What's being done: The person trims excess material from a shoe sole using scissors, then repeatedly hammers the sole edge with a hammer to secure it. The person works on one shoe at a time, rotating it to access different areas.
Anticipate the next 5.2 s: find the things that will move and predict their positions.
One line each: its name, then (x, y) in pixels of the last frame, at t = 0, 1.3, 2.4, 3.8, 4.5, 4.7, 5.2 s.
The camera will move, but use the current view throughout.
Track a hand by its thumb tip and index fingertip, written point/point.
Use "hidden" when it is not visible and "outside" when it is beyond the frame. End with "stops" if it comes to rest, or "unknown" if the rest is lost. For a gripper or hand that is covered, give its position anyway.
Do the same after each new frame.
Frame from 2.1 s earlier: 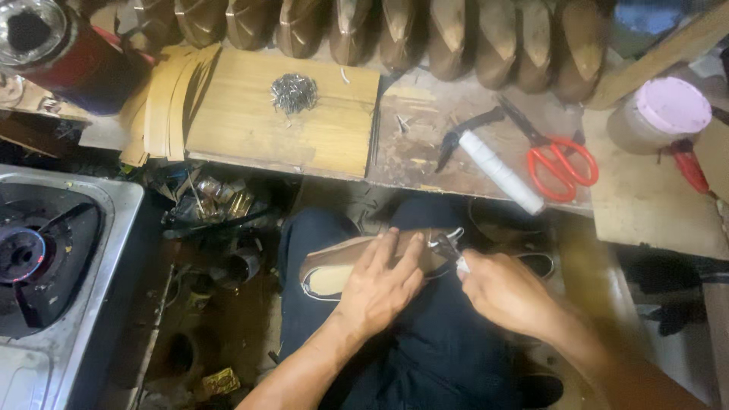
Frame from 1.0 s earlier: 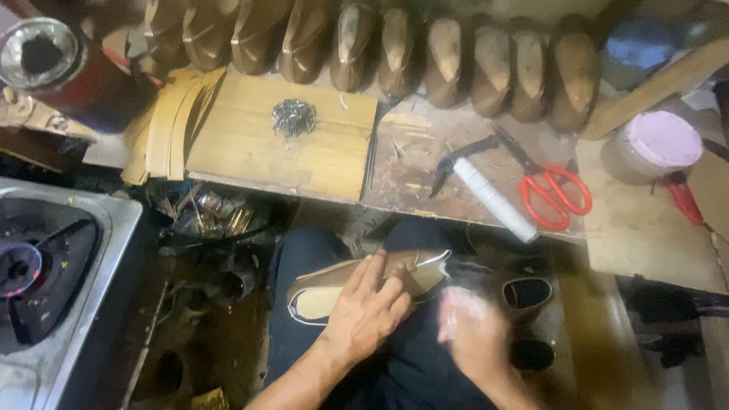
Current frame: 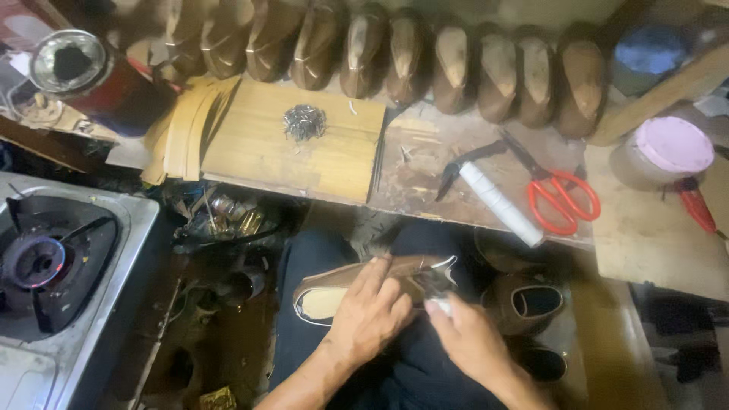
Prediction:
brown leather shoe on a last: (367, 285) (376, 287) (369, 295) (373, 276) stops
metal pincers with white-wrapped handles: (436, 296) (368, 360) (368, 348) (374, 330) (374, 322) (373, 325) (373, 318)
left hand: (409, 310)/(402, 298) (327, 341)/(319, 311) (326, 363)/(330, 323) (327, 327)/(332, 300) (342, 316)/(342, 294) (343, 314)/(344, 284) (337, 318)/(332, 279)
right hand: (436, 303)/(436, 308) (370, 376)/(360, 358) (378, 374)/(378, 349) (376, 345)/(370, 321) (387, 344)/(393, 339) (383, 341)/(385, 333) (376, 331)/(385, 326)

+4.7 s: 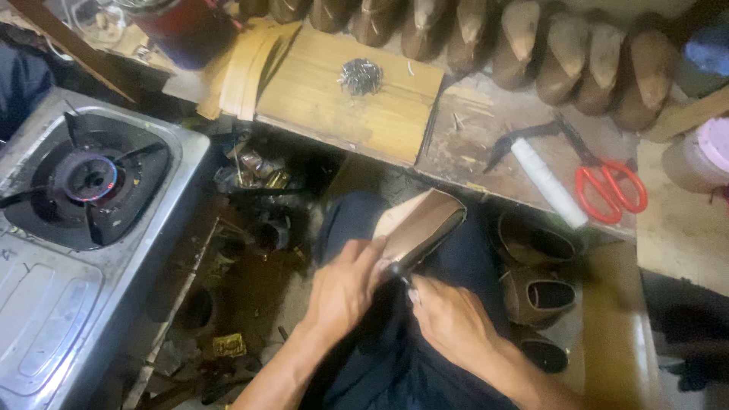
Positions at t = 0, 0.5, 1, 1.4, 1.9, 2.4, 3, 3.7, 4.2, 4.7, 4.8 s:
brown leather shoe on a last: (416, 232) (416, 234) (415, 238) (412, 238) (424, 264) (408, 273) (398, 266) (392, 254) (115, 195) (98, 189) (99, 189)
metal pincers with white-wrapped handles: (407, 282) (406, 278) (426, 299) (443, 334) (515, 264) (458, 335) (435, 337) (473, 293) (176, 192) (127, 167) (143, 169)
left hand: (379, 267)/(382, 240) (373, 270)/(373, 233) (360, 282)/(372, 229) (362, 285)/(371, 229) (354, 301)/(367, 261) (374, 237)/(375, 219) (372, 240)/(373, 226) (340, 236)/(358, 220) (388, 252)/(400, 250) (377, 251)/(394, 238) (359, 244)/(384, 232)
right hand: (415, 298)/(417, 291) (407, 290)/(416, 287) (408, 299)/(413, 292) (403, 309)/(409, 304) (519, 257)/(503, 268) (431, 339)/(452, 305) (426, 330)/(437, 300) (436, 311)/(447, 273) (175, 226)/(165, 174) (137, 202)/(123, 158) (155, 207)/(142, 158)

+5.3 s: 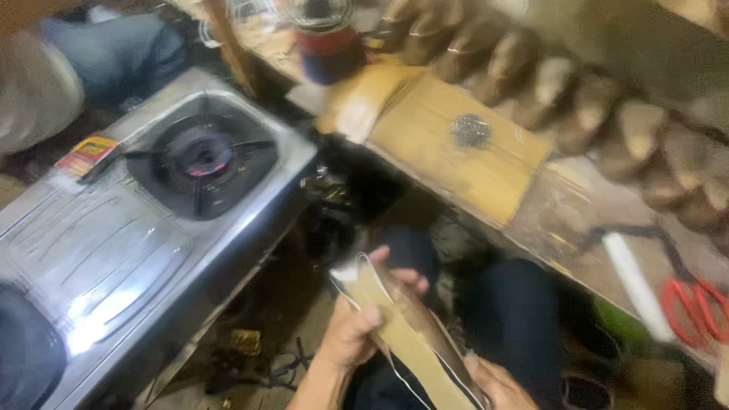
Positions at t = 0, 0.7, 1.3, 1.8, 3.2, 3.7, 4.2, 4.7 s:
brown leather shoe on a last: (404, 339) (508, 387) (488, 382) (501, 391) (505, 396) (503, 395) (502, 393) (509, 397)
metal pincers with white-wrapped handles: (391, 262) (548, 385) (538, 367) (550, 400) (575, 373) (556, 368) stops
left hand: (379, 313)/(388, 249) (536, 372)/(527, 320) (527, 351)/(525, 311) (532, 345)/(528, 314) (538, 360)/(538, 328) (533, 350)/(534, 325) (537, 342)/(538, 321) (544, 343)/(543, 324)
right hand: (465, 351)/(456, 353) (556, 409)/(540, 379) (561, 403)/(547, 340) (549, 405)/(529, 395) (589, 402)/(563, 346) (574, 404)/(559, 345) (565, 401)/(559, 345) (570, 403)/(561, 356)

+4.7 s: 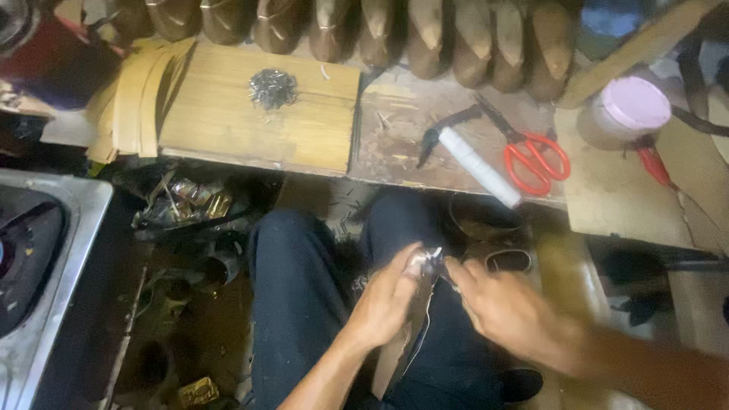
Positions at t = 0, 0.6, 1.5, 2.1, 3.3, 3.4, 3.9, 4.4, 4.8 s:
brown leather shoe on a last: (407, 323) (409, 324) (404, 329) (414, 330) (416, 332) (413, 336) (398, 333) (387, 322) (379, 310)
metal pincers with white-wrapped handles: (447, 276) (448, 280) (441, 291) (461, 302) (461, 321) (455, 324) (442, 322) (436, 383) hidden
hammer with white handle: (469, 159) (469, 159) (469, 159) (469, 159) (469, 159) (469, 159) (469, 159) (462, 153) (457, 234)
left hand: (414, 262)/(417, 242) (420, 272)/(420, 251) (414, 274)/(420, 251) (424, 293)/(420, 262) (423, 312)/(421, 268) (423, 314)/(420, 262) (396, 275)/(401, 264) (383, 269)/(384, 236) (371, 264)/(371, 234)
right hand: (465, 295)/(447, 259) (461, 300)/(448, 263) (445, 310)/(447, 284) (470, 322)/(451, 296) (455, 341)/(456, 333) (452, 342)/(451, 333) (446, 347)/(446, 332) (464, 189)/(479, 158) (449, 244)/(444, 215)

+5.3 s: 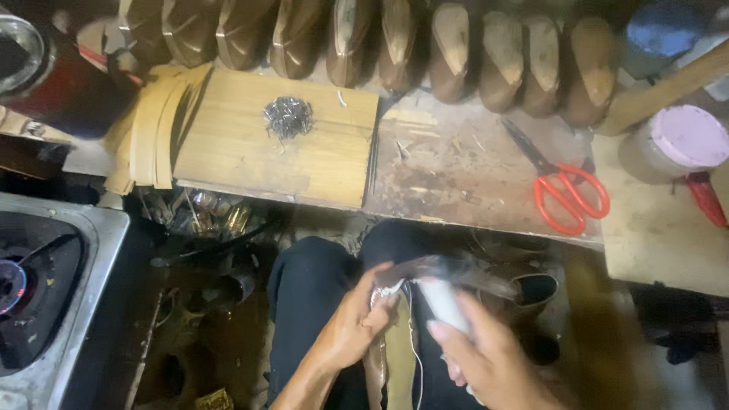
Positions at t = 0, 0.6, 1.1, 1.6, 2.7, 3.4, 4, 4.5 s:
hammer with white handle: (445, 307) (425, 319) (423, 305) (449, 328) (432, 329) (415, 310) (464, 261) (507, 202)
left hand: (390, 301)/(387, 266) (390, 296)/(385, 258) (342, 252)/(394, 259) (341, 257)/(394, 259) (327, 254)/(392, 251) (333, 253)/(392, 251) (351, 261)/(389, 253) (388, 279)/(383, 271)
right hand: (431, 331)/(431, 291) (414, 339)/(416, 308) (430, 329)/(428, 297) (440, 341)/(433, 304) (431, 341)/(432, 316) (418, 334)/(415, 299) (459, 288)/(473, 256) (487, 250)/(491, 222)

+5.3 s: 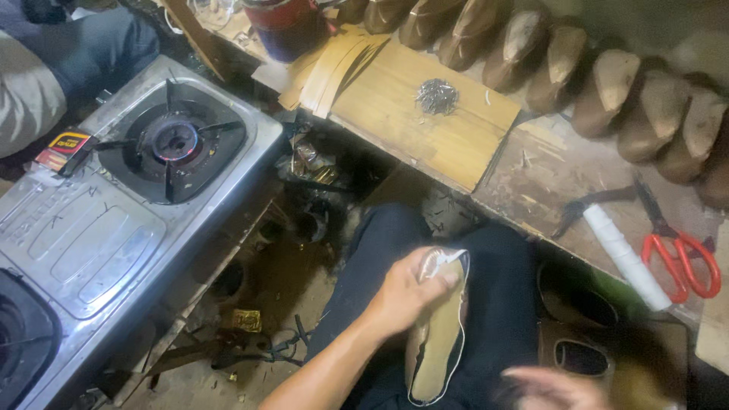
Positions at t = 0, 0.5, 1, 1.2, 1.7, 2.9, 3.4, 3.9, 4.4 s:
brown leather shoe on a last: (436, 325) (452, 339) (478, 343) (492, 355) (479, 344) (440, 260) (450, 290) (461, 303) (447, 288)
metal pincers with white-wrapped handles: hidden (537, 385) (527, 390) (553, 398) (517, 367) (468, 274) (474, 314) (503, 318) (483, 293)
left hand: (453, 278)/(453, 258) (468, 313)/(466, 272) (489, 354)/(486, 303) (502, 371)/(499, 318) (486, 354)/(483, 305) (423, 250)/(434, 216) (445, 285)/(454, 256) (465, 313)/(468, 262) (448, 293)/(457, 244)
right hand: (508, 384)/(503, 356) outside/(503, 357) outside/(501, 395) outside (513, 379)/(512, 352) (478, 299)/(477, 250) (467, 330)/(455, 314) (523, 359)/(485, 291) (504, 321)/(482, 265)

